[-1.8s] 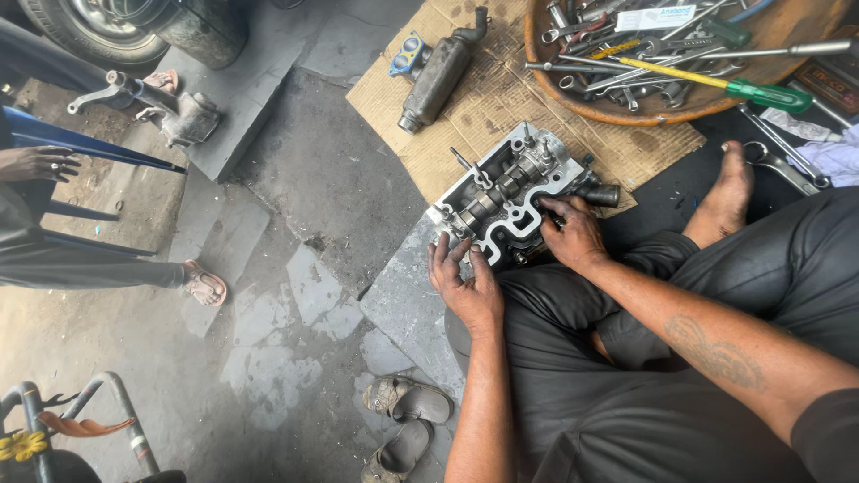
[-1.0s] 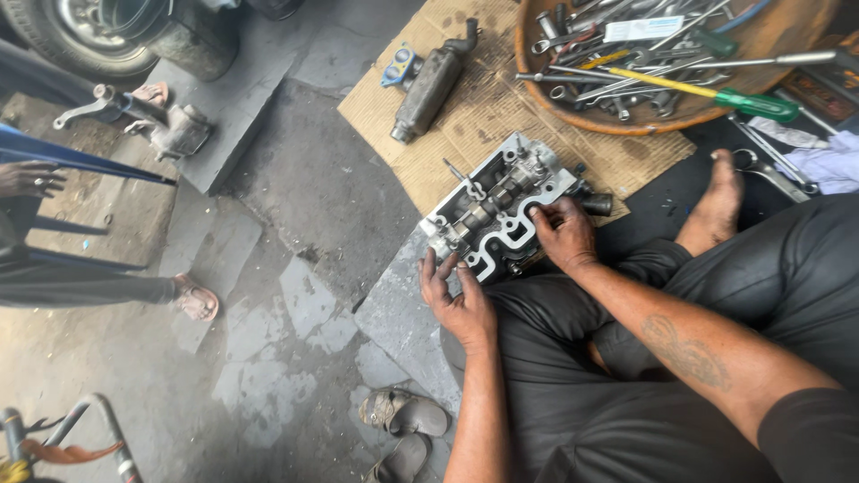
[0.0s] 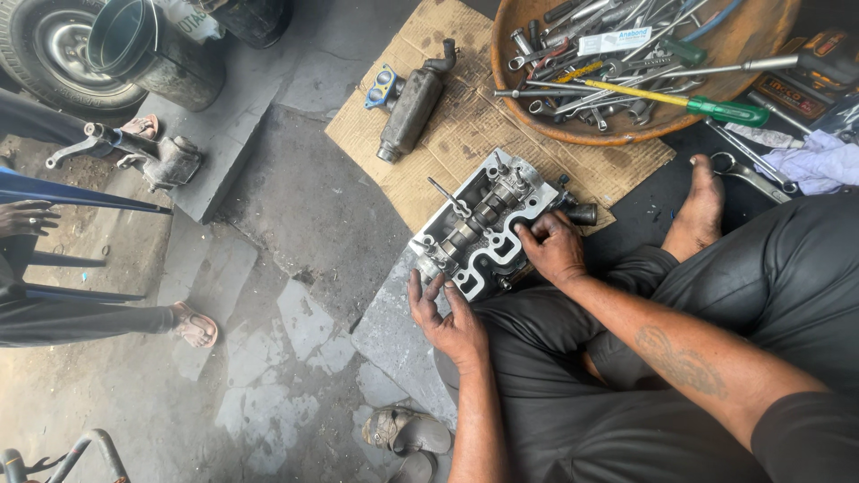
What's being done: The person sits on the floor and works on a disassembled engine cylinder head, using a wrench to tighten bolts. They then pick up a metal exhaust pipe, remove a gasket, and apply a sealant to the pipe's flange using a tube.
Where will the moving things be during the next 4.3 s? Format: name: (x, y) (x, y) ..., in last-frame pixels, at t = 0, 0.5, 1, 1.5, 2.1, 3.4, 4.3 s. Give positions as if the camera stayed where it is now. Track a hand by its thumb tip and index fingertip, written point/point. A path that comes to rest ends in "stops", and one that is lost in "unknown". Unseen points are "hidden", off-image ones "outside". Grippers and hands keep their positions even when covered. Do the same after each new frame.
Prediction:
left hand: (448, 286)/(426, 274) (447, 288)/(423, 275) (446, 288)/(424, 276) (441, 290)/(420, 277) (443, 294)/(416, 281) (439, 290)/(415, 279) (468, 281)/(463, 272)
right hand: (515, 226)/(535, 237) (513, 230)/(520, 227) (519, 236)/(529, 235) (509, 231)/(523, 232) (511, 234)/(525, 235) (531, 236)/(549, 238) (624, 244)/(621, 238)

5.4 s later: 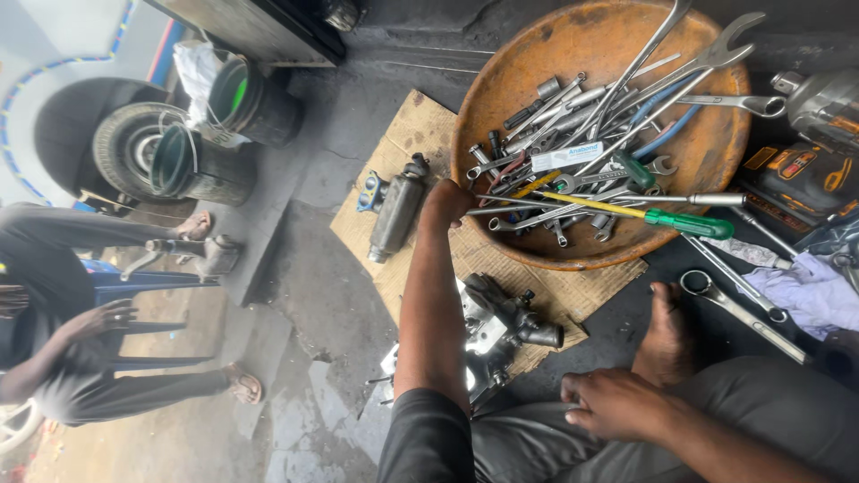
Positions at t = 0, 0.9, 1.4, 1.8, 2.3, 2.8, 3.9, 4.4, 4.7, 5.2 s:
T-handle socket wrench: (507, 209) (471, 322) (514, 343) (519, 335) (551, 290) (703, 115) (634, 165) (640, 141) (672, 99) (659, 107)
yellow screwdriver with green handle: (638, 213) (638, 213) (638, 213) (638, 213) (638, 213) (638, 213) (638, 213) (625, 197) (672, 138) (655, 147)
left hand: (475, 196)/(469, 204) (338, 367)/(356, 327) (400, 359)/(414, 342) (418, 360)/(425, 329) (487, 359)/(457, 312) (619, 398)/(619, 385) (613, 404)/(611, 388) (617, 412)/(616, 394) (617, 413)/(616, 395) (611, 415)/(610, 400)
right hand: (571, 420)/(573, 402) (589, 320)/(563, 308) (615, 296)/(607, 344) (612, 306)/(606, 321) (616, 318)/(612, 326) (702, 139)/(716, 126) (632, 184)/(628, 147) (679, 189)/(684, 137) (739, 107)/(745, 90) (729, 109)/(751, 93)

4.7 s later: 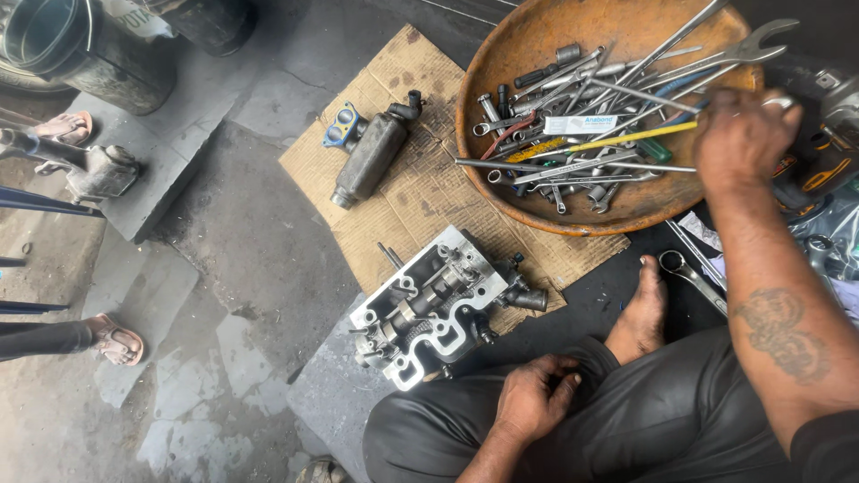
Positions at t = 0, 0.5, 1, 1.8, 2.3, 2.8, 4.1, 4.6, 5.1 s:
T-handle socket wrench: (660, 99) (662, 99) (678, 106) (678, 106) (678, 106) (678, 106) (678, 106) (667, 101) (646, 68)
long chrome socket wrench: (658, 166) (658, 166) (605, 179) (614, 177) (655, 180) (700, 174) (678, 182) (667, 177) (649, 177)
left hand: (576, 379)/(574, 364) (571, 381)/(568, 367) (574, 383)/(570, 368) (578, 385)/(576, 369) (583, 387)/(580, 371) (582, 386)/(579, 370) (495, 154)/(490, 158) (541, 87)/(541, 95) (588, 66)/(587, 62)
right hand: (704, 122)/(712, 108) (702, 119)/(721, 110) (627, 209)/(629, 163) (653, 195)/(627, 170) (685, 195)/(694, 180) (727, 185)/(732, 175) (681, 202)/(679, 195) (674, 188)/(659, 180) (647, 189)/(648, 170)

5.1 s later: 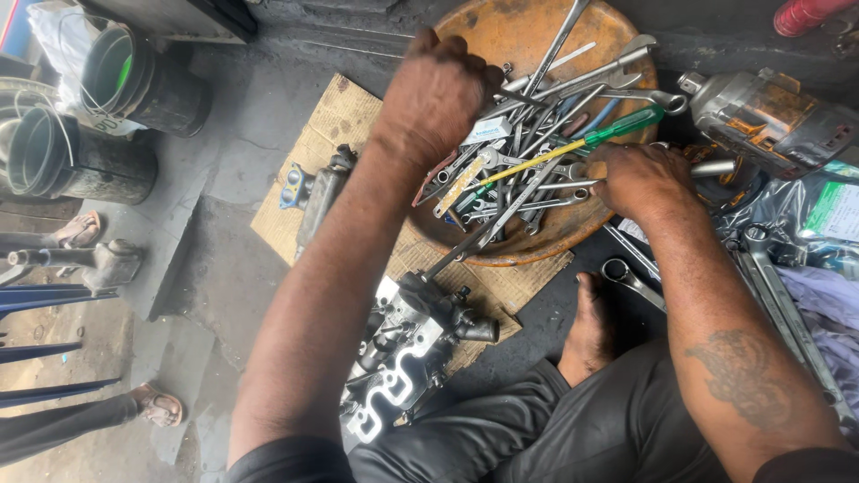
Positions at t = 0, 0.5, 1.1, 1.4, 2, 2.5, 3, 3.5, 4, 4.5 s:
T-handle socket wrench: (521, 98) (478, 74) (496, 190) (505, 249) (524, 373) (320, 479) (368, 427) (391, 427) (332, 424) (333, 402)
long chrome socket wrench: (577, 185) (572, 187) (570, 188) (561, 232) stops
left hand: (485, 93)/(486, 87) (491, 31)/(508, 55) unknown
right hand: (594, 188)/(595, 165) (578, 211)/(572, 178) (575, 198)/(574, 172) (546, 174)/(564, 116) (585, 327)/(565, 300) (310, 482)/outside (348, 437)/(326, 433) (353, 394)/(331, 382) (362, 440)/(386, 389) (350, 449)/(376, 399)

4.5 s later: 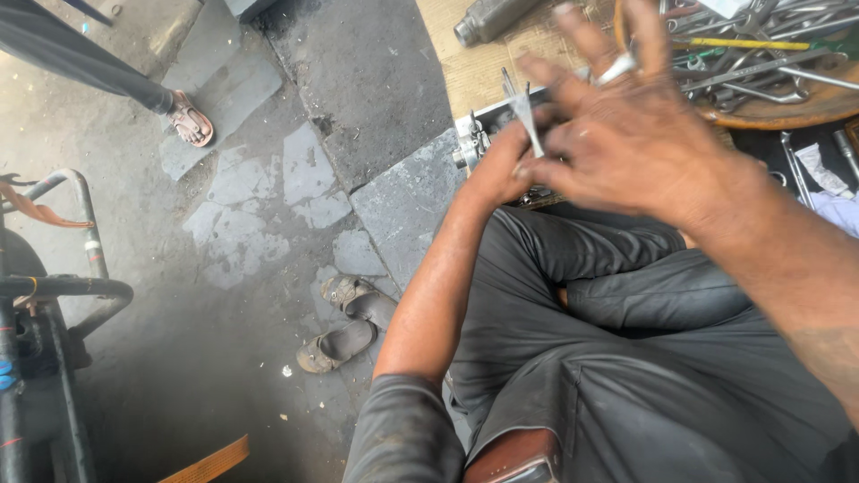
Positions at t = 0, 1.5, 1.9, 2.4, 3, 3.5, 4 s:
T-handle socket wrench: (526, 123) (514, 123) (508, 112) (505, 112) (630, 177) (846, 66) (791, 5)
left hand: (552, 150)/(564, 126) (551, 142)/(563, 137) (549, 139)/(554, 123) (536, 158)/(542, 149) (553, 191)/(563, 151) (523, 238)/(525, 208) (513, 235)/(518, 213)
right hand: (522, 170)/(551, 151) (538, 137)/(568, 95) (518, 133)/(558, 121) (502, 132)/(494, 44) (660, 168)/(650, 162) outside (772, 118)/(785, 109)

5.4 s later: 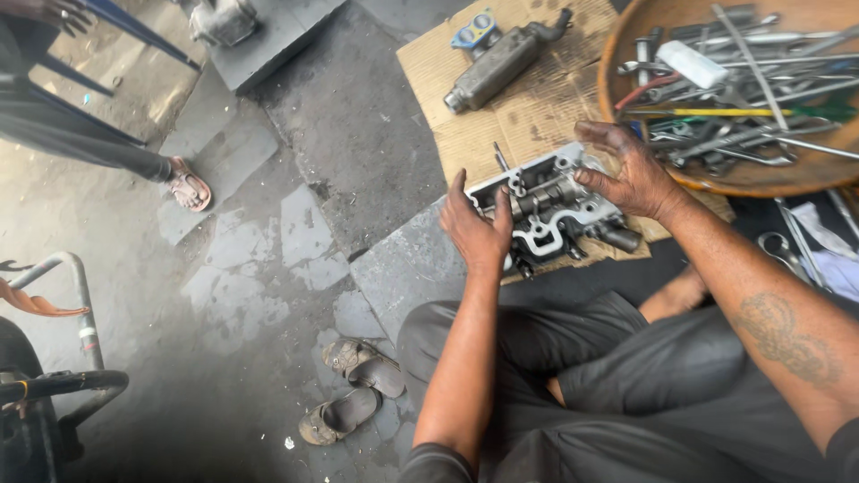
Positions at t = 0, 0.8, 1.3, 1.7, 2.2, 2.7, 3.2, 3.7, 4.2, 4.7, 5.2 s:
engine cylinder head: (540, 208) (509, 200) (529, 188) (548, 204) (556, 192) stops
metal exhaust pipe with blue flange gasket: (495, 67) (495, 67) (495, 67) (495, 67) (495, 67) (495, 67) (496, 72) (483, 85) (631, 265) (438, 415) (435, 417)
left hand: (501, 192)/(465, 174) (455, 144)/(454, 134) (552, 136)/(555, 118) (592, 184)/(602, 174) (453, 182)/(449, 180) (443, 181)/(432, 171) (474, 139)/(437, 95) (451, 135)/(416, 101) (415, 288)/(420, 189) (373, 390)/(308, 290) (412, 325)/(411, 273)
right hand: (578, 177)/(584, 129) (535, 193)/(543, 218) (440, 273)/(449, 277) (425, 264)/(428, 268) (544, 239)/(540, 226) (682, 306)/(693, 292) (685, 368)/(681, 347) (649, 313)/(648, 297) (710, 265)/(652, 214) (481, 363)/(468, 311) (573, 432)/(529, 404)

